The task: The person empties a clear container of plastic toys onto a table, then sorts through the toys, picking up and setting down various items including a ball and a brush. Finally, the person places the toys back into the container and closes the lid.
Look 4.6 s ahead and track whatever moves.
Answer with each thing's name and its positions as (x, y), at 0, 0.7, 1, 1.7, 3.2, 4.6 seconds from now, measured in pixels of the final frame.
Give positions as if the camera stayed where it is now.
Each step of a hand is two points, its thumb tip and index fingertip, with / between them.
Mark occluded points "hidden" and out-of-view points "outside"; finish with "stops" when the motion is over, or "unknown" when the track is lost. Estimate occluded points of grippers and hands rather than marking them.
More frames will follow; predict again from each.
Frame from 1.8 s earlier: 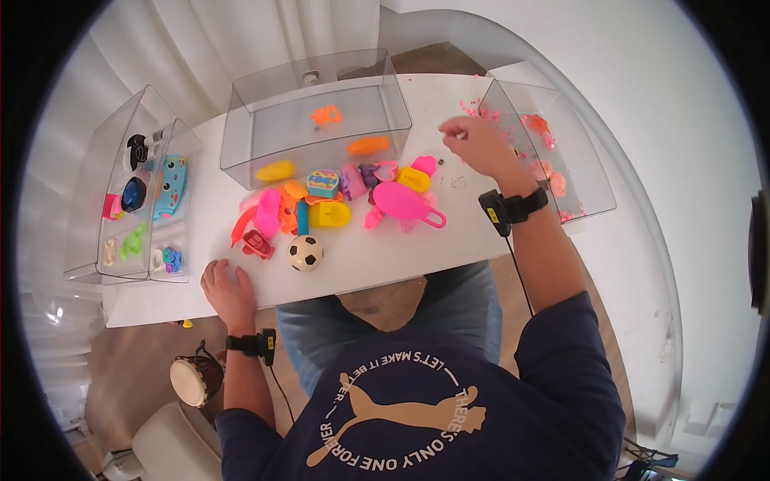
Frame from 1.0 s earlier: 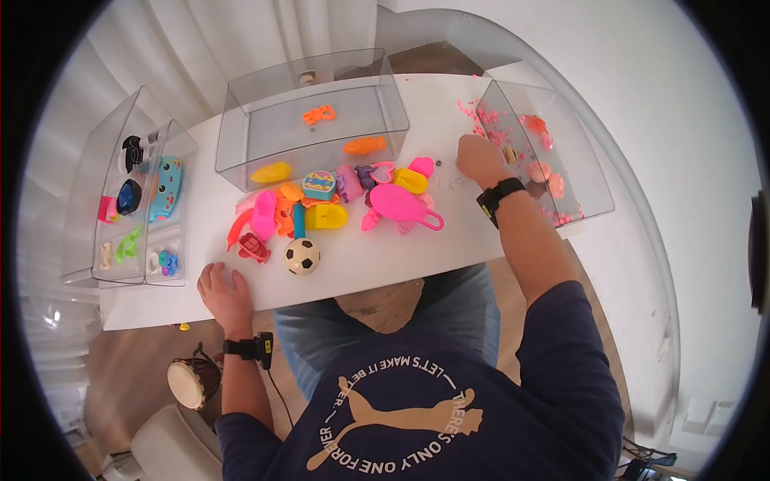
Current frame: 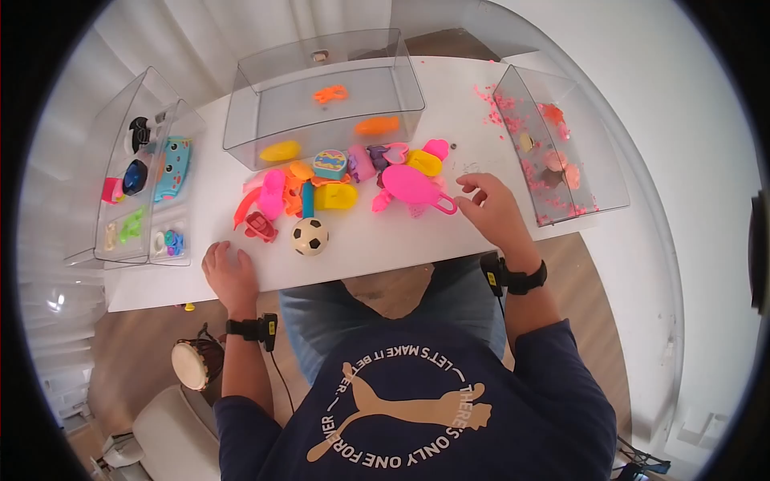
soccer ball toy with blue handle: (309, 234) (309, 234) (316, 233) (300, 248) (296, 118) (296, 118)
red toy car mold: (260, 226) (260, 226) (260, 226) (260, 226) (260, 226) (246, 101)
left hand: (238, 253)/(226, 243) (318, 255)/(291, 222) (324, 251)/(302, 216) (311, 259)/(283, 231) (247, 209)/(223, 209) (248, 104)/(242, 89)

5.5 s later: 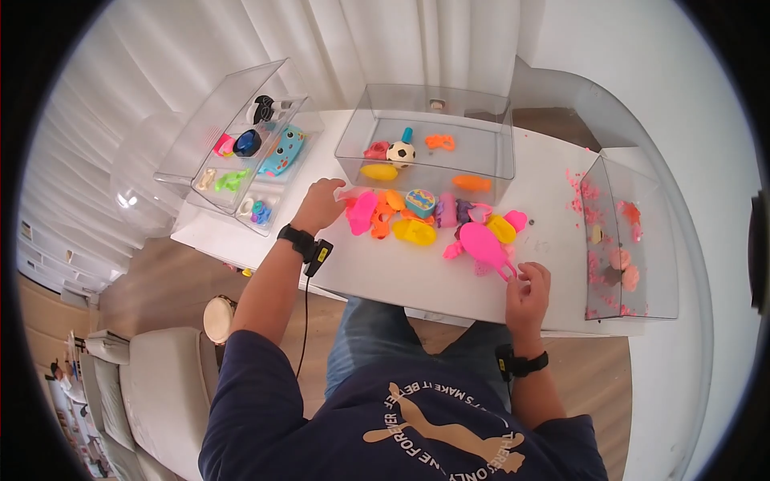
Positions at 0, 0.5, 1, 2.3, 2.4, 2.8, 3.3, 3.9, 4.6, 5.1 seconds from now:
pale pink animal mold: (354, 192) (357, 192) (359, 190) (443, 176) stops
curved orange-red plastic knife: (349, 202) (349, 202) (349, 202) (349, 202) (340, 229) (323, 213) (408, 134) (481, 165) stops
hot pink sand mold: (362, 212) (362, 212) (362, 212) (362, 212) (362, 212) (362, 212) (362, 212) (362, 212) (364, 205) (404, 149)
left hand: (346, 200)/(342, 186) (351, 199)/(347, 194) (343, 198)/(344, 196) (337, 212)/(320, 209) (342, 226)/(324, 225) (318, 222)/(313, 219) (393, 142)/(397, 129) (357, 183)/(357, 168) (366, 218)/(363, 191) (415, 161)/(418, 131)

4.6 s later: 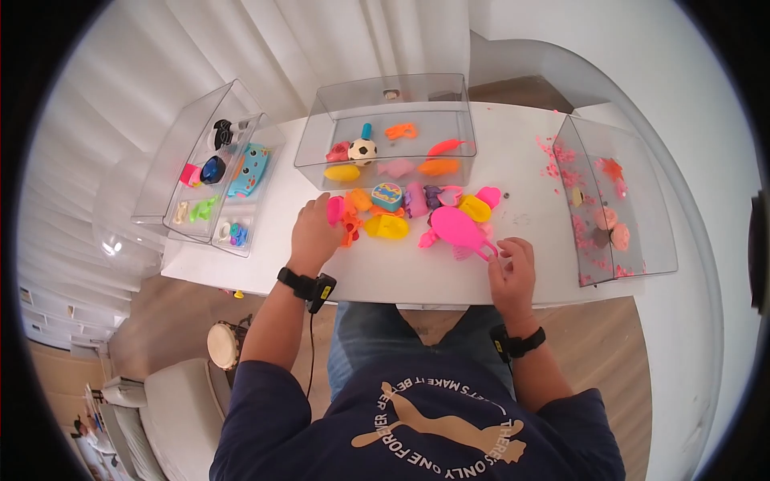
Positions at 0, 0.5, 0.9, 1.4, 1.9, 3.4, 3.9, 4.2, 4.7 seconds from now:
hot pink sand mold: (334, 209) (359, 146) (383, 164) stops
light orange oval mold: (360, 200) (360, 200) (360, 200) (360, 200) (362, 197) (411, 132) stops
orange crab mold: (350, 231) (350, 231) (350, 231) (350, 231) (350, 231) (345, 236) (339, 231) (339, 232) (342, 188)
left hand: (335, 222)/(328, 196) (368, 157)/(366, 126) (366, 165)/(363, 144) (358, 209)/(365, 191) (358, 201)/(363, 188) (349, 246)/(335, 223) (337, 244)/(332, 221) (336, 245)/(333, 224) (340, 203)/(336, 186)

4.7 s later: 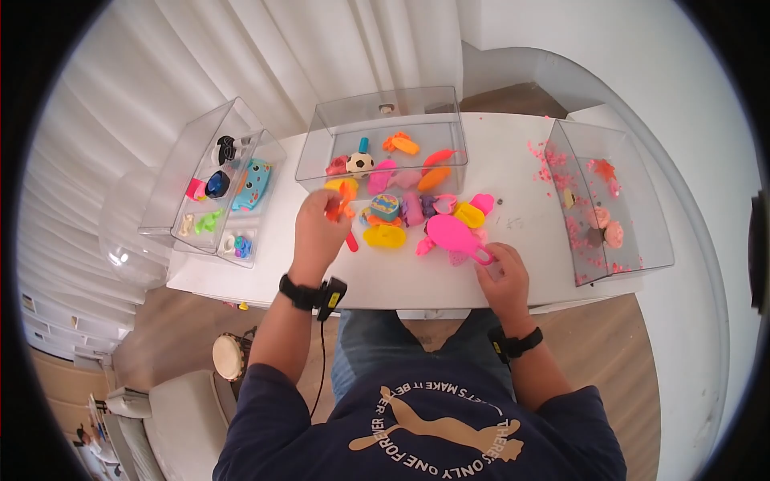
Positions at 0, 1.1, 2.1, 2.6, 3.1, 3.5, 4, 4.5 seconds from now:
orange crab mold: (342, 200) (405, 159) stops
orange star mold: hidden (340, 217) (338, 173) (384, 185) stops
pink hairbrush: (455, 236) (454, 236) (453, 235) (453, 237) (456, 236) (460, 234) (469, 191) (420, 144)
left hand: (340, 213)/(336, 198) (339, 227)/(333, 206) (350, 182)/(338, 163) (338, 185)/(329, 172) (328, 249)/(314, 223) (326, 236)/(326, 218) (319, 232)/(320, 225) (309, 233)/(315, 219)
right hand: (480, 266)/(489, 248) (481, 265)/(489, 245) (479, 267)/(489, 247) (480, 266)/(488, 249) (479, 267)/(483, 250) (479, 266)/(483, 256) (495, 218)/(492, 216) (442, 144)/(447, 144)

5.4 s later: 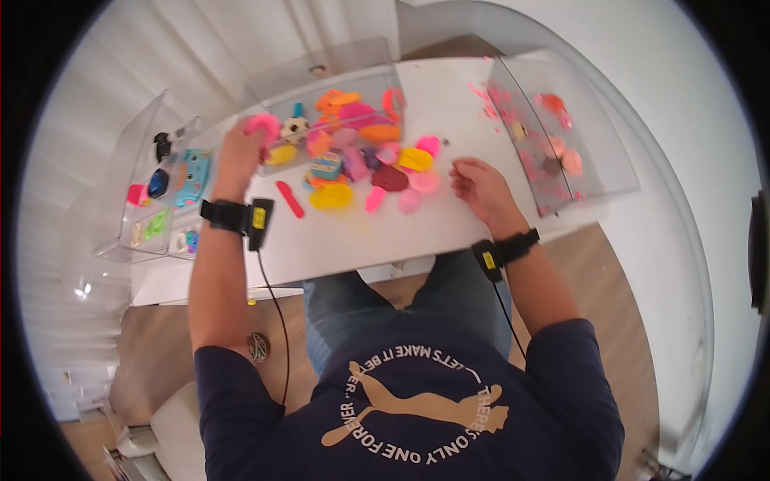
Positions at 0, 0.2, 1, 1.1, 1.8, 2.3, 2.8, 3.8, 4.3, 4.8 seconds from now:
round pink mold: (262, 127) (264, 113) (303, 149) stops
flat red plastic knife: (290, 200) (290, 200) (290, 200) (291, 201) (294, 218) (290, 219) (279, 140) (326, 96) stops
light pink shell mold: (423, 180) (423, 180) (423, 180) (421, 182) (397, 122) (379, 82) stops
blue toy cake: (326, 166) (326, 166) (326, 166) (326, 166) (326, 166) (326, 166) (326, 166) (329, 164) (276, 104) (276, 109)
left hand: (264, 129)/(268, 124) (266, 114)/(271, 109) (277, 212)/(285, 190) (279, 219)/(291, 195) (286, 220)/(289, 216) (282, 225)/(283, 220) (277, 129)/(274, 126) (336, 177)/(319, 157) (284, 114)/(265, 88) (320, 205)/(319, 185)
right hand: (462, 167)/(454, 165) (464, 166)/(457, 163) (439, 179)/(435, 175) (432, 188)/(430, 176) (401, 122)/(402, 126) (420, 129)/(412, 127) (447, 191)/(441, 186) (442, 203)/(438, 198) stops

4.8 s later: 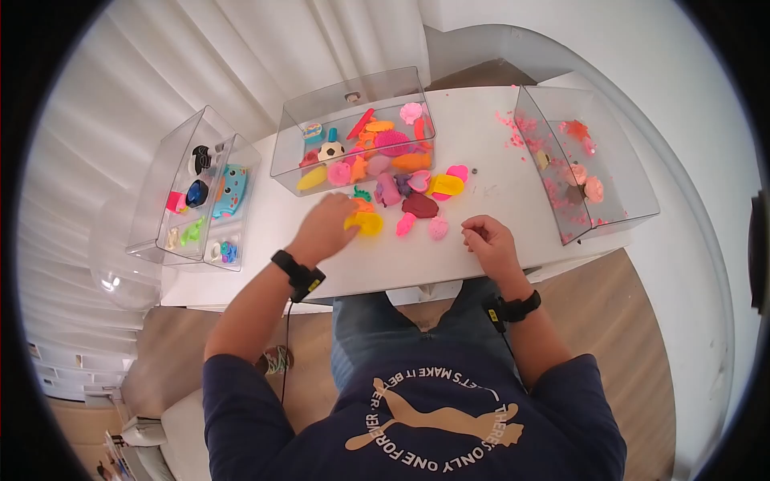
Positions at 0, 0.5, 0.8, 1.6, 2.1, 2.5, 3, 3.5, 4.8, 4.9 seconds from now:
yellow sand mold: (366, 224) (373, 226) (308, 133) (288, 136) hidden hidden hidden hidden hidden hidden
orange carrot-shaped mold: (362, 206) (362, 206) (362, 206) (362, 206) (362, 206) (362, 205) (344, 155) (358, 135) stops
left hand: (354, 227)/(353, 208) (358, 227)/(363, 219) (289, 138)/(293, 131) (278, 136)/(284, 140) (315, 140)/(313, 138) (353, 214)/(358, 202) (337, 167)/(335, 157) (328, 168)/(323, 155) (324, 143)/(323, 141) (325, 158)/(321, 147)

